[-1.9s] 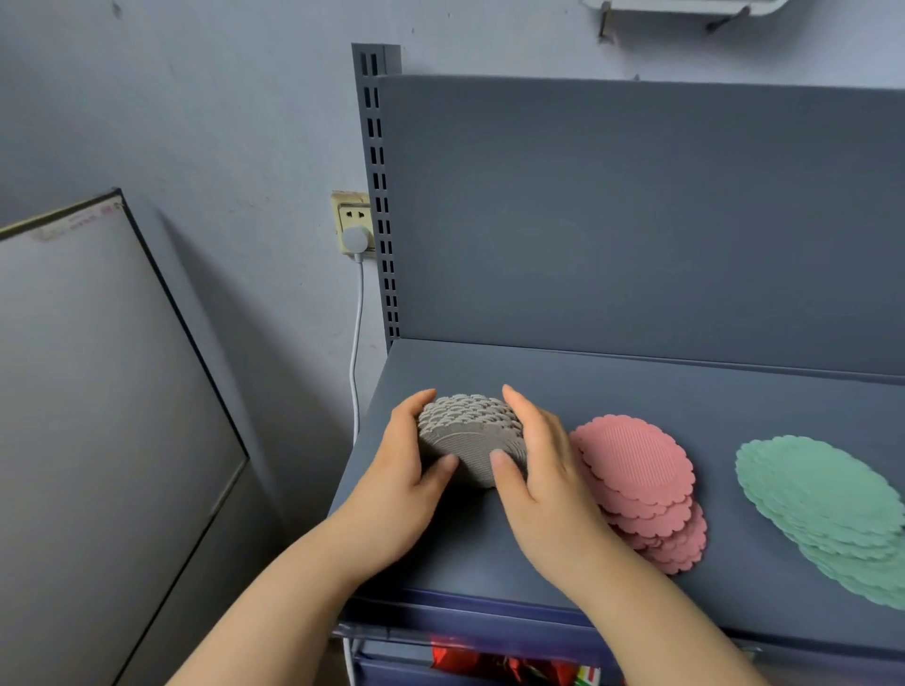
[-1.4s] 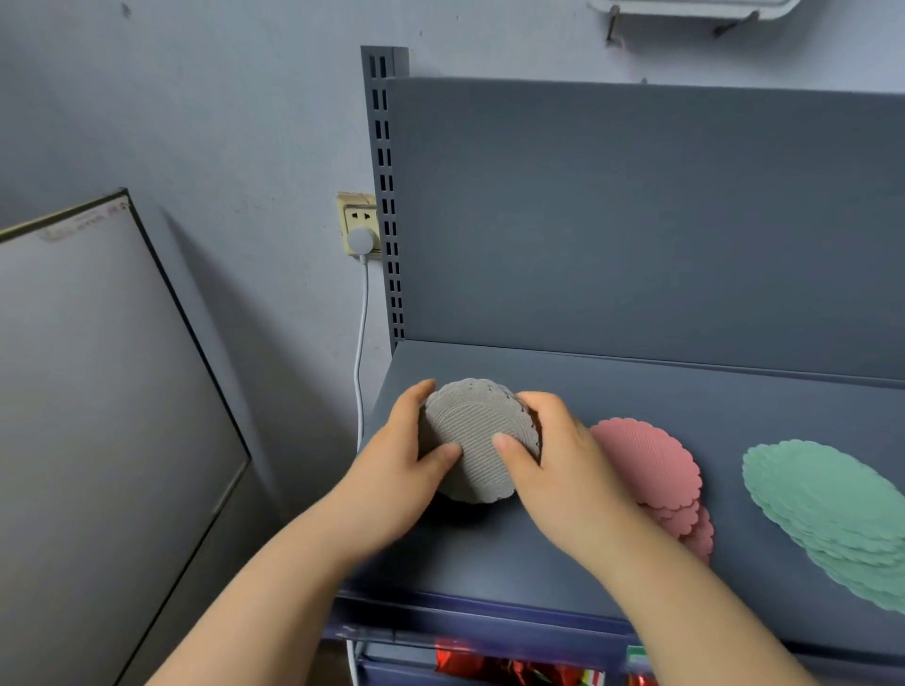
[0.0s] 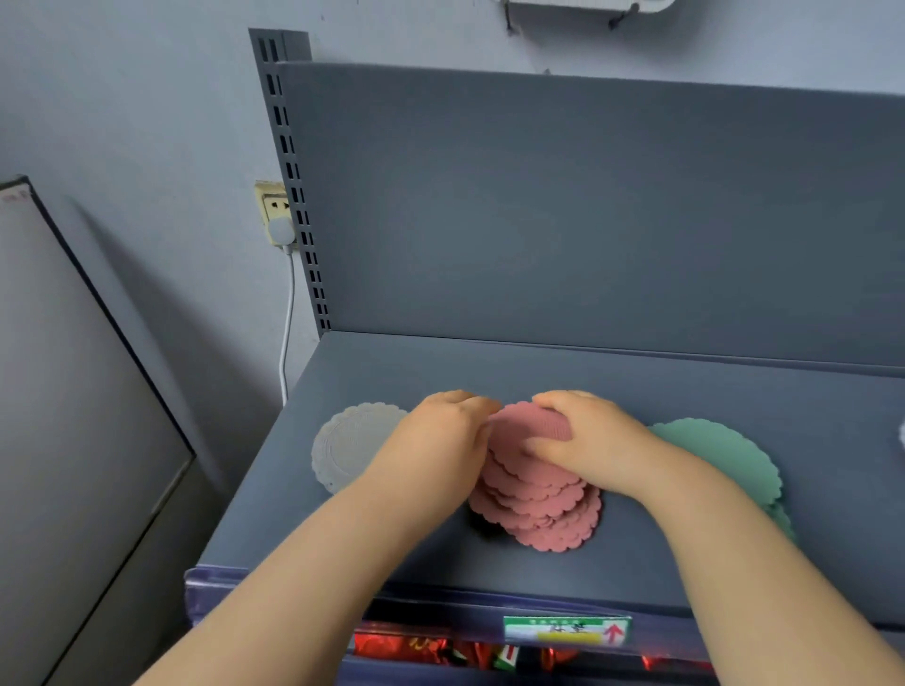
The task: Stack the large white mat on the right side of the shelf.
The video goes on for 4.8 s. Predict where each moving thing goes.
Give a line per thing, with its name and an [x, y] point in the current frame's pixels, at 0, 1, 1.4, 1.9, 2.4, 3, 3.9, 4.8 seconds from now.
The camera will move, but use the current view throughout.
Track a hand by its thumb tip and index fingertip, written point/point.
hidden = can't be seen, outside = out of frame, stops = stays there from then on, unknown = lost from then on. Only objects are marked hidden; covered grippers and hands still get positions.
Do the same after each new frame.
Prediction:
stack of pink scalloped coasters: [533, 470] [567, 451] [577, 437] [576, 443] [575, 438] [576, 429] [544, 469] [555, 477]
left hand: [483, 411]/[492, 409] [543, 446]/[481, 357] [553, 471]/[537, 375] [536, 467]/[543, 404] [537, 458]/[554, 384] [556, 453]/[543, 384] [517, 436]/[491, 397] [519, 440]/[546, 420]
right hand: [519, 442]/[530, 390] [549, 458]/[563, 406] [557, 468]/[566, 389] [585, 467]/[558, 406] [569, 463]/[566, 380] [571, 456]/[570, 375] [547, 452]/[536, 432] [599, 430]/[607, 398]

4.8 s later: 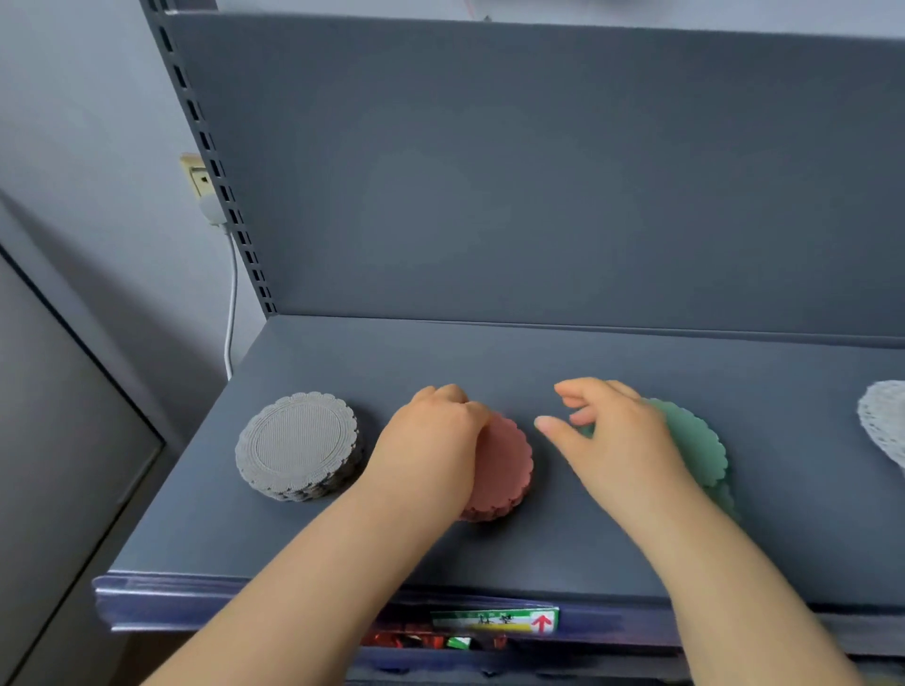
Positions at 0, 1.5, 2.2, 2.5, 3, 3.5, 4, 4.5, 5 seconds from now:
stack of green scalloped coasters: [690, 450] [764, 445] [710, 454] [702, 459] [696, 455] [686, 453] [655, 460] [641, 464] [612, 463]
left hand: [458, 428]/[490, 405] [669, 438]/[651, 378] [642, 472]/[618, 388] [649, 458]/[633, 395] [657, 483]/[643, 401] [648, 475]/[666, 400] [642, 452]/[591, 392] [634, 459]/[602, 403] [719, 468]/[720, 441]
right hand: [539, 416]/[550, 382] [693, 444]/[718, 400] [671, 462]/[679, 391] [677, 459]/[690, 383] [675, 476]/[692, 382] [680, 463]/[692, 387] [663, 456]/[672, 450] [646, 459]/[672, 428] [730, 449]/[706, 400]

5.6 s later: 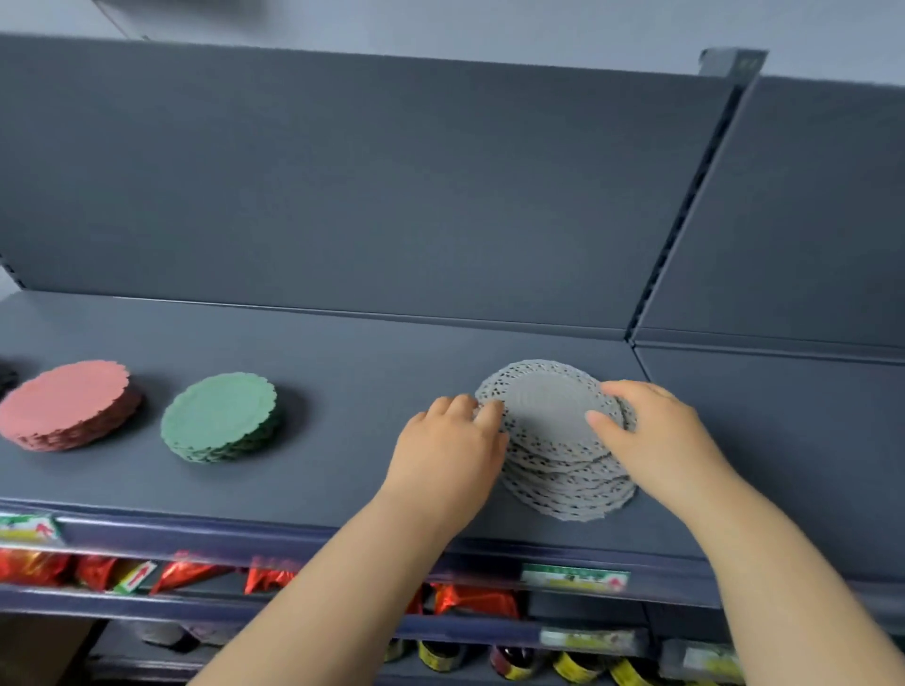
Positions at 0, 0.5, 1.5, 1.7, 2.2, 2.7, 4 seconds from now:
stack of large white lace mats: [556, 433] [559, 435] [562, 395] [579, 358] [579, 410] [591, 411] [564, 449]
left hand: [499, 429]/[489, 423] [534, 447]/[528, 405] [534, 419]/[461, 366] [521, 392]/[499, 358] [550, 432]/[521, 366] [538, 421]/[546, 383] [516, 441]/[523, 441]
right hand: [590, 410]/[598, 377] [599, 406]/[609, 423] [601, 408]/[605, 365] [618, 386]/[635, 340] [607, 420]/[621, 363] [624, 418]/[650, 368] [602, 442]/[620, 402]

